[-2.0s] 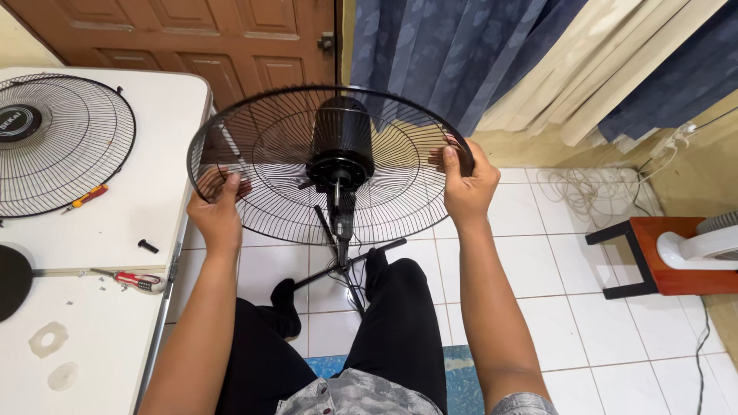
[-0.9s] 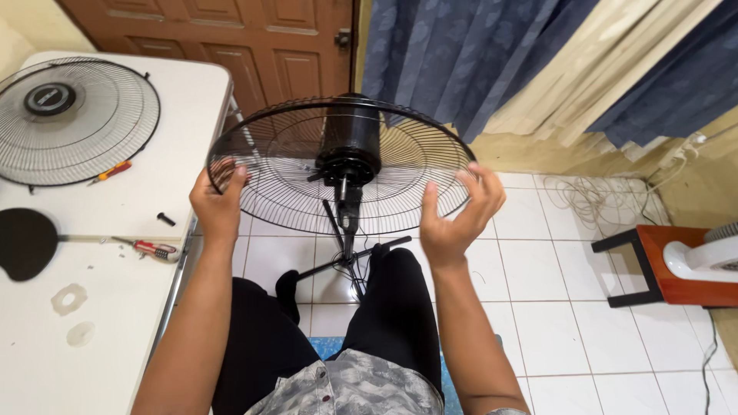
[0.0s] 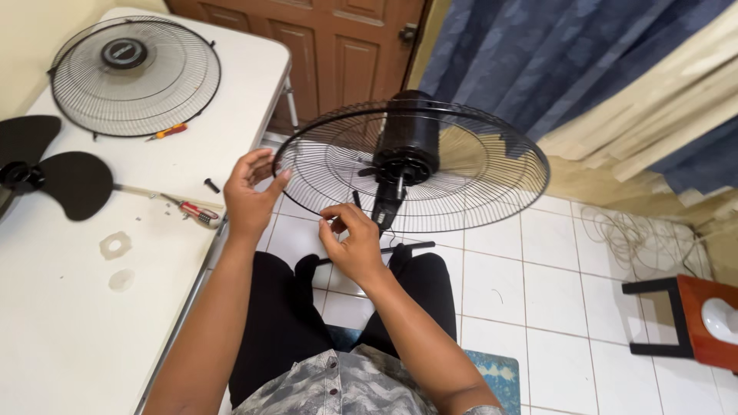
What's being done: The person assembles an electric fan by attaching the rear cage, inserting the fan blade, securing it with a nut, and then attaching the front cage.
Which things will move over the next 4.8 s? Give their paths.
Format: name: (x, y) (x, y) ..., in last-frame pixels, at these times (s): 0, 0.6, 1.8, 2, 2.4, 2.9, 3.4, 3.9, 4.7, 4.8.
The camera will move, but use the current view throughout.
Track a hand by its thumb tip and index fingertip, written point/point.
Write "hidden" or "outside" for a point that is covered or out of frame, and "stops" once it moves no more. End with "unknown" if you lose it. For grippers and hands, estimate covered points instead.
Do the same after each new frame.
black wire rear fan cage: (411, 166) (408, 172) (408, 172) (408, 172) (408, 172) (408, 172) (408, 172) (405, 165) (401, 154) (400, 154)
translucent plastic ring nut: (115, 244) (115, 244) (115, 244) (110, 251) (112, 250) (218, 234) (375, 227) (404, 205) (405, 167) (404, 167)
left hand: (290, 173)/(270, 151) (283, 189)/(258, 164) (125, 270)/(85, 264) (132, 257)/(93, 244) (129, 252)/(92, 231) (226, 251)/(189, 220) (303, 190)/(262, 141) (313, 135)/(308, 129) (310, 122)/(307, 117) (311, 122)/(307, 119)
right hand: (321, 223)/(323, 215) (299, 224)/(299, 216) (142, 268)/(142, 257) (135, 270)/(135, 258) (150, 263)/(151, 250) (221, 237)/(224, 217) (358, 238)/(379, 212) (392, 213)/(422, 193) (404, 180)/(407, 156) (397, 179)/(413, 156)

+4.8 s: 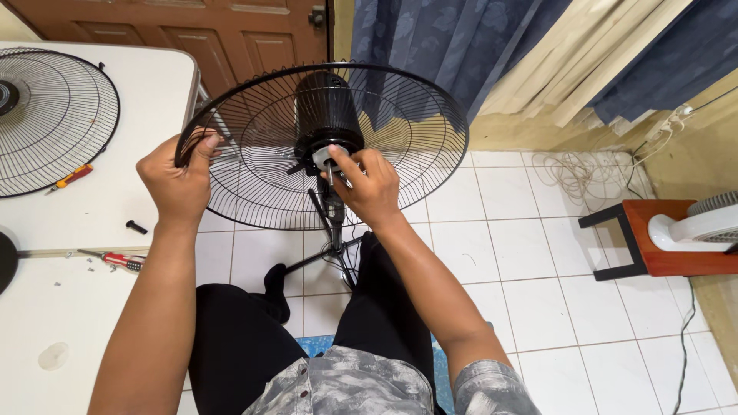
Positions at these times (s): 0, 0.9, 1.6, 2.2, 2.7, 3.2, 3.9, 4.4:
right hand: (327, 173)/(334, 147) (327, 176)/(334, 151) (330, 170)/(336, 144) (321, 176)/(353, 164) (311, 165)/(350, 160) (338, 173)/(323, 152) (341, 177)/(332, 148) (312, 155)/(342, 155)

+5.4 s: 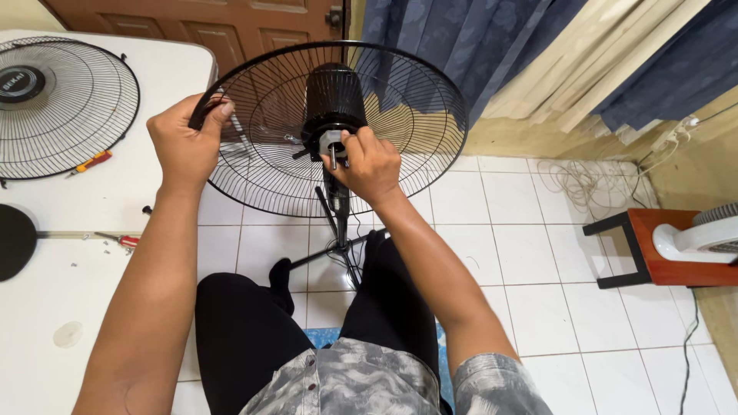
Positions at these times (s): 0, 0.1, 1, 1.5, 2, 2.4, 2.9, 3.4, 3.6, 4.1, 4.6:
left hand: (230, 103)/(224, 98) (227, 102)/(221, 98) (230, 97)/(222, 92) (230, 95)/(219, 87) (225, 99)/(218, 97) (225, 108)/(218, 113) (223, 115)/(225, 125) (226, 122)/(222, 131) (230, 126)/(228, 137) (228, 139)/(225, 143) (231, 148)/(230, 151)
right hand: (327, 143)/(349, 136) (322, 145)/(352, 143) (333, 150)/(335, 128) (313, 139)/(347, 140) (322, 158)/(335, 129) (338, 155)/(331, 131) (318, 137)/(354, 134) (321, 145)/(357, 141) (322, 141)/(357, 143) (319, 159)/(355, 143) (319, 147)/(355, 148)

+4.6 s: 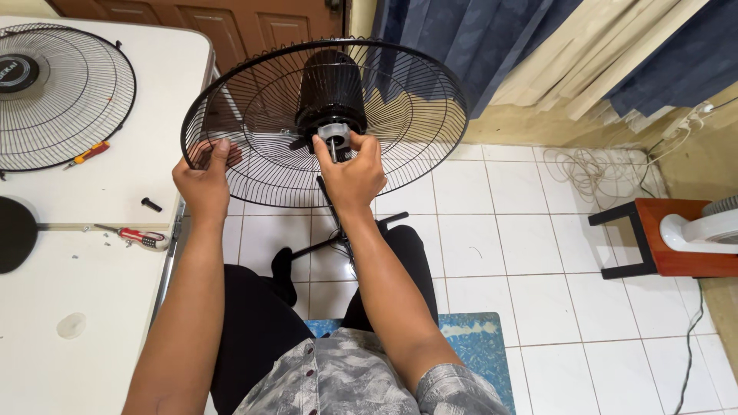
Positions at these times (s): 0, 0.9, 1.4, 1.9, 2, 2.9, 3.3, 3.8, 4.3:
black wire rear fan cage: (326, 123) (326, 122) (329, 134) (327, 132) (324, 130) (318, 137) (328, 137) (351, 131) (373, 139)
left hand: (225, 140)/(225, 143) (226, 150)/(228, 150) (228, 154)/(226, 152) (224, 157)/(218, 153) (220, 156)/(213, 150) (210, 135)/(226, 144) (215, 142)/(223, 148) (204, 164)/(195, 156) (99, 233)/(102, 227)
right hand: (315, 139)/(352, 140) (316, 142)/(353, 140) (319, 165)/(353, 145) (370, 170)/(391, 152) (391, 166)/(414, 151) (452, 133)/(447, 131) (436, 165)/(449, 161) (381, 189)/(402, 174) (230, 231)/(229, 225)

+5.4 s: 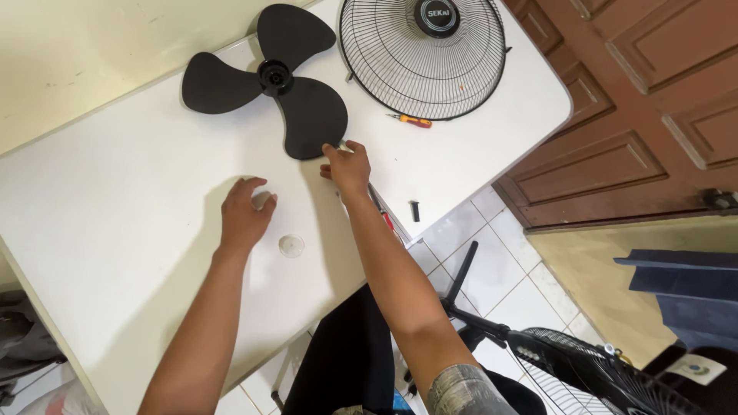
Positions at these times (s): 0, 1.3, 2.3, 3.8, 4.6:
black three-blade fan propeller: (274, 77) (343, 152) outside outside outside
left hand: (272, 197)/(264, 183) (203, 154)/(221, 147) (433, 362)/(476, 339) outside outside
right hand: (325, 146)/(347, 143) (412, 229)/(399, 232) outside outside outside

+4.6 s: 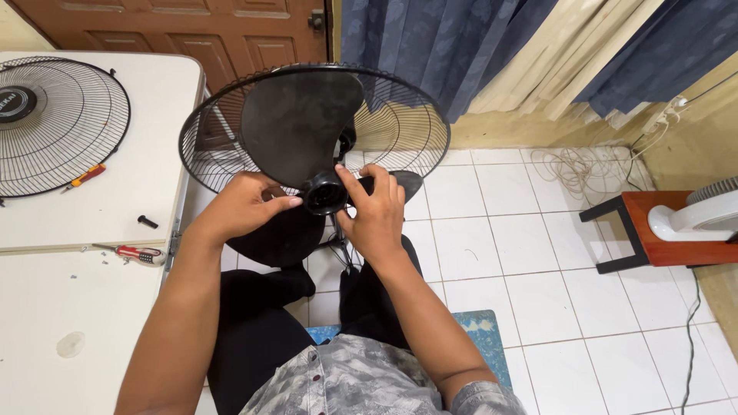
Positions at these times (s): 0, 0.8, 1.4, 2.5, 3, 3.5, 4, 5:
black wire rear fan cage: (315, 136) (315, 136) (327, 117) (319, 104) (318, 97) (315, 99) stops
black three-blade fan propeller: (325, 196) (358, 187) (365, 188) (342, 137) (332, 128) (336, 124) (334, 136) (312, 139)
black fan motor on pedestal stand: (344, 134) (344, 134) (318, 93) (311, 85) (297, 79) (307, 75) (316, 84) (283, 84)
left hand: (296, 203)/(298, 190) (299, 185)/(300, 179) (242, 143)/(235, 124) (231, 155)/(232, 125) (221, 143)/(230, 117) (222, 142)/(227, 119) (212, 145)/(213, 110) (135, 271)/(127, 256)
right hand: (340, 208)/(338, 167) (345, 199)/(374, 168) (374, 210)/(373, 162) (330, 156)/(359, 123) (315, 139)/(348, 109) (319, 122)/(344, 110) (323, 153)/(362, 121) (182, 250)/(181, 236)

